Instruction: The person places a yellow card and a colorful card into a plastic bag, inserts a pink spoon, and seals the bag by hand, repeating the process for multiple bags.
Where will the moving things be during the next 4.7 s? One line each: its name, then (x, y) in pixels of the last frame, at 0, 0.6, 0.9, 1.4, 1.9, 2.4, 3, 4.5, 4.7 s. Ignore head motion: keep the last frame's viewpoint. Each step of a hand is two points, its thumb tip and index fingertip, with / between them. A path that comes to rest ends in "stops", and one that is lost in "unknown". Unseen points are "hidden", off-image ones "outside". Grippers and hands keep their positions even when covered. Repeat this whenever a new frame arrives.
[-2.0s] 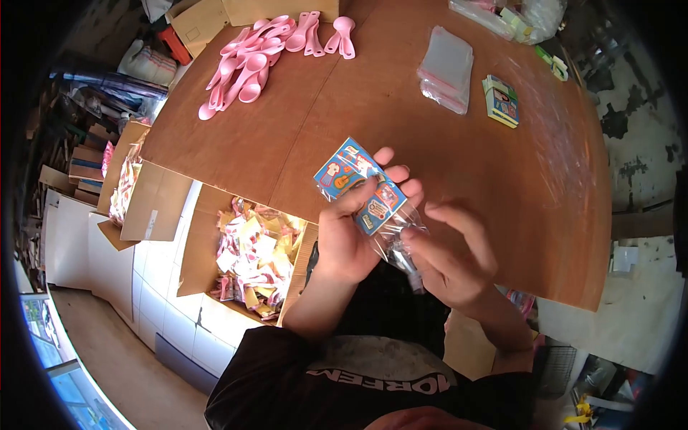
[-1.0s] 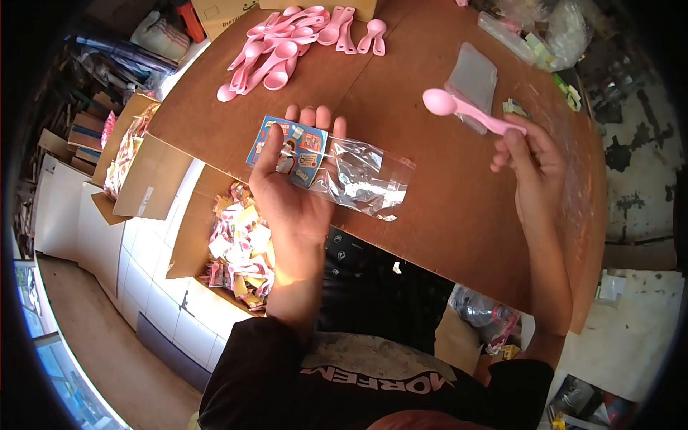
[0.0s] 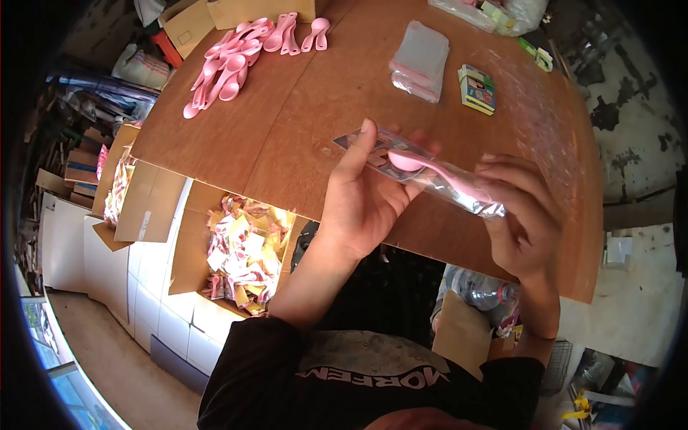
blue printed card with yellow back: (374, 150) (494, 153) (485, 175) (463, 218) (487, 230) (491, 245) (476, 244) (475, 230) (472, 208)
clear plastic bag: (419, 172) (513, 133) (472, 168) (497, 173) (520, 210) (521, 209) (504, 223) (498, 205) (496, 182)
pink plastic spoon: (441, 175) (506, 129) (470, 176) (503, 193) (527, 222) (520, 226) (512, 232) (512, 209) (504, 190)
left hand: (358, 125)/(402, 128) (431, 192)/(408, 121) (476, 200)/(467, 122) (484, 146)/(495, 125) (498, 181)/(525, 157) (500, 188)/(518, 160) (493, 199)/(518, 171) (482, 170)/(486, 125) (474, 149)/(476, 120)
right hand: (494, 202)/(488, 186) (552, 120)/(548, 110) (530, 147)/(523, 145) (525, 139)/(531, 122) (560, 161)/(564, 158) (556, 197)/(565, 185) (543, 176)/(549, 171) (640, 181)/(636, 175) (577, 148)/(576, 141)

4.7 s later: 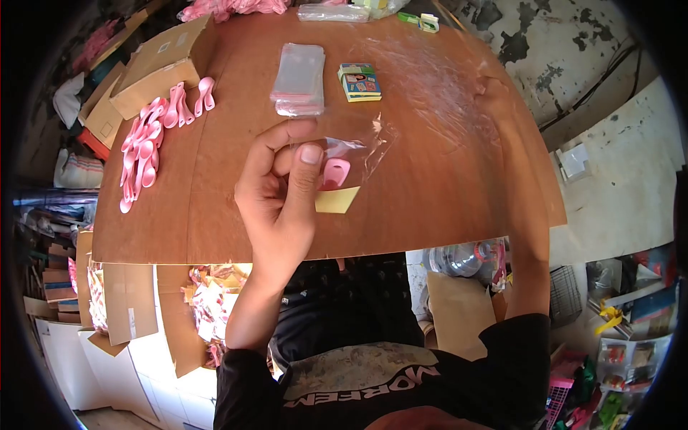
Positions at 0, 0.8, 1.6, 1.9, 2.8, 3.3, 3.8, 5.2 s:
clear plastic bag: (349, 167) (339, 168) (338, 187) (335, 182) (334, 196) (333, 198) (324, 191) hidden
left hand: (310, 150)/(309, 123) (317, 135)/(322, 127) (322, 168)/(325, 145) (310, 156)/(316, 143) (303, 164)/(308, 149) (298, 175)/(308, 165) (312, 184)/(306, 151) (322, 231)/(334, 193)
right hand: (476, 88)/(472, 83) (425, 113)/(415, 87) (351, 154)/(345, 149) (353, 155)/(344, 143) (366, 158)/(355, 153) (369, 166)/(354, 163) (353, 185)/(349, 164) (310, 203)/(305, 162)

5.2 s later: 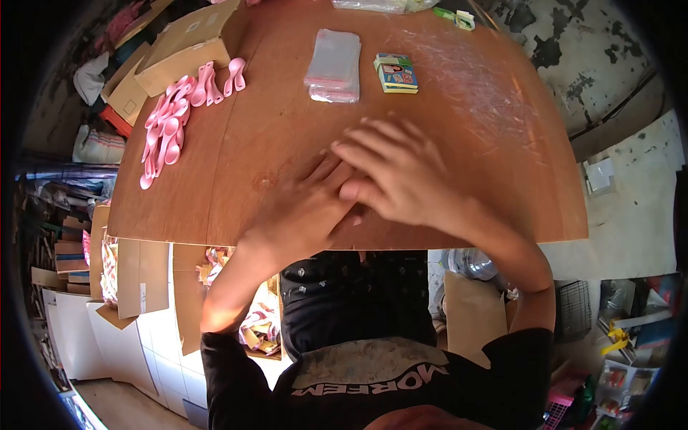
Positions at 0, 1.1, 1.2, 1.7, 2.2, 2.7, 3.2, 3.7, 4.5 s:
clear plastic bag: hidden hidden (331, 81) (309, 168) (327, 164) (319, 149) (330, 158) (333, 158) (321, 127)
blue printed card with yellow back: hidden hidden hidden hidden (393, 72) (389, 72) (365, 110) (352, 168) (387, 81)
small bunch of yellow-backed printed cards: hidden hidden hidden hidden (393, 72) (390, 72) (368, 112) (354, 171) (384, 91)
left hand: (353, 222)/(368, 184) (322, 174)/(323, 145) (312, 157)/(313, 129) (323, 168)/(319, 138) (329, 150)/(318, 121) (315, 139)/(316, 127) (340, 145)/(339, 129) (334, 158)/(330, 130) (319, 129)/(310, 109)
right hand: (344, 192)/(341, 150) (338, 74)/(337, 71) (342, 77)/(342, 72) (335, 158)/(329, 151) (410, 87)/(408, 77) (413, 80)/(412, 73) (408, 90)/(406, 86) (379, 145)/(380, 138) (430, 75)/(433, 66)

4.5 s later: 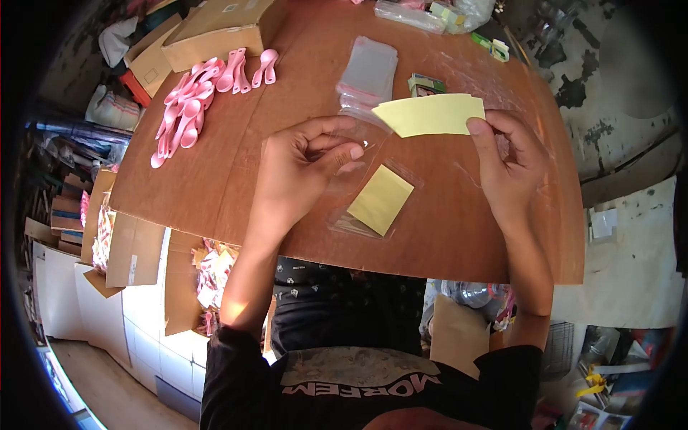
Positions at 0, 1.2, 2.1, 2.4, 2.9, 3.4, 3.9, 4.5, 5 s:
clear plastic bag: (355, 145) hidden (379, 178) (345, 174) (331, 205) (264, 197) (203, 200) (228, 186) (286, 177)
blue printed card with yellow back: (432, 114) (379, 151) (374, 178) (374, 193) (322, 208) (244, 193) (176, 196) (198, 179) (242, 165)
pink plastic spoon: (269, 66) (269, 66) (269, 66) (269, 66) (269, 66) (269, 66) (267, 66) (294, 56) (395, 165)
small bunch of yellow-backed printed cards: (421, 118) (431, 92) stops
left hand: (353, 149)/(346, 124) (390, 176)/(370, 143) (398, 199)/(410, 179) (388, 213)/(389, 176) (308, 193)/(310, 153) (254, 193)/(263, 159) (169, 197)/(172, 169) (190, 172)/(197, 150) (229, 151)/(239, 136)
right hand: (475, 117)/(480, 108) (424, 142)/(425, 134) (416, 206)/(427, 175) (411, 210)/(421, 186) (366, 215)/(368, 200) (295, 204)/(290, 183) (266, 74)/(280, 69) (298, 54)/(302, 54) (446, 174)/(447, 163)

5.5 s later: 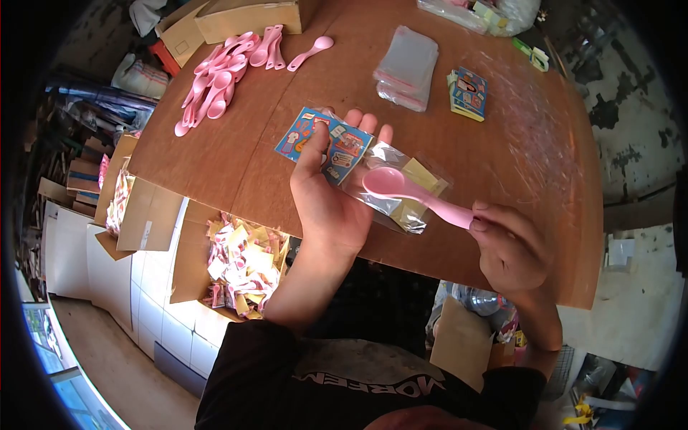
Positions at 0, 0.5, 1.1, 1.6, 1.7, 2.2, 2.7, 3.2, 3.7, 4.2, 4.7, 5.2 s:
clear plastic bag: (365, 172) (386, 177) (486, 136) (467, 193) (471, 188) (481, 198) (467, 160) (447, 169) (442, 170) (439, 195) (428, 205) (429, 208)
blue printed card with yellow back: (324, 145) (348, 146) (457, 143) (443, 218) (442, 215) (443, 224) (432, 195) (434, 189) (428, 194) (430, 214) (421, 218) (421, 219)
pink plastic spoon: (419, 195) (415, 190) (488, 147) (469, 203) (465, 200) (463, 214) (461, 162) (463, 161) (460, 162) (460, 180) (452, 186) (449, 187)
left hand: (315, 126)/(332, 113) (348, 135)/(377, 127) (386, 158)/(400, 121) (464, 160)/(478, 152) (467, 162)/(479, 153) (467, 183)/(487, 161) (445, 136)/(452, 87) (438, 129)/(437, 75) (446, 179)/(435, 105) (432, 157)/(435, 153) (420, 169)/(426, 157) (410, 174)/(423, 166)
right hand: (472, 225)/(474, 223) (455, 222)/(461, 210) (516, 122)/(516, 108) (504, 169)/(503, 145) (506, 167)/(509, 144) (528, 171)/(532, 166) (553, 130)/(553, 125) (486, 149)/(475, 131) (481, 150)/(476, 130) (477, 174)/(469, 162) (471, 185)/(463, 172) (473, 191)/(463, 183)

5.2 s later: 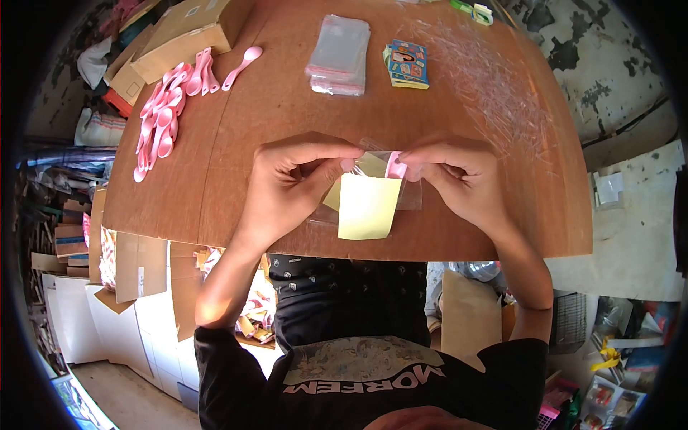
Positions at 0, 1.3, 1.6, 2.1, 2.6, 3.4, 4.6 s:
clear plastic bag: (373, 193) (360, 202) (360, 201) (204, 257) hidden hidden hidden
blue printed card with yellow back: (368, 207) (357, 212) (356, 216) hidden hidden hidden hidden
clear plastic bag: (329, 204) (329, 204) (329, 204) (329, 204) (333, 186) (311, 157) (294, 158)
yellow-backed card: (334, 195) (334, 195) (334, 195) (334, 195) (341, 182) (305, 165) (283, 181)
left hand: (345, 163)/(356, 152) (342, 162)/(342, 134) (352, 205)/(351, 155) (243, 280)/(236, 265) (237, 322)/(247, 308) (332, 167)/(327, 142) (326, 156)/(325, 120)
right hand: (420, 164)/(404, 159) (393, 195)/(394, 167) (394, 204)/(393, 172) (388, 176)/(381, 159) (363, 133)/(365, 125) (351, 151)/(348, 127) (348, 150)/(322, 141)

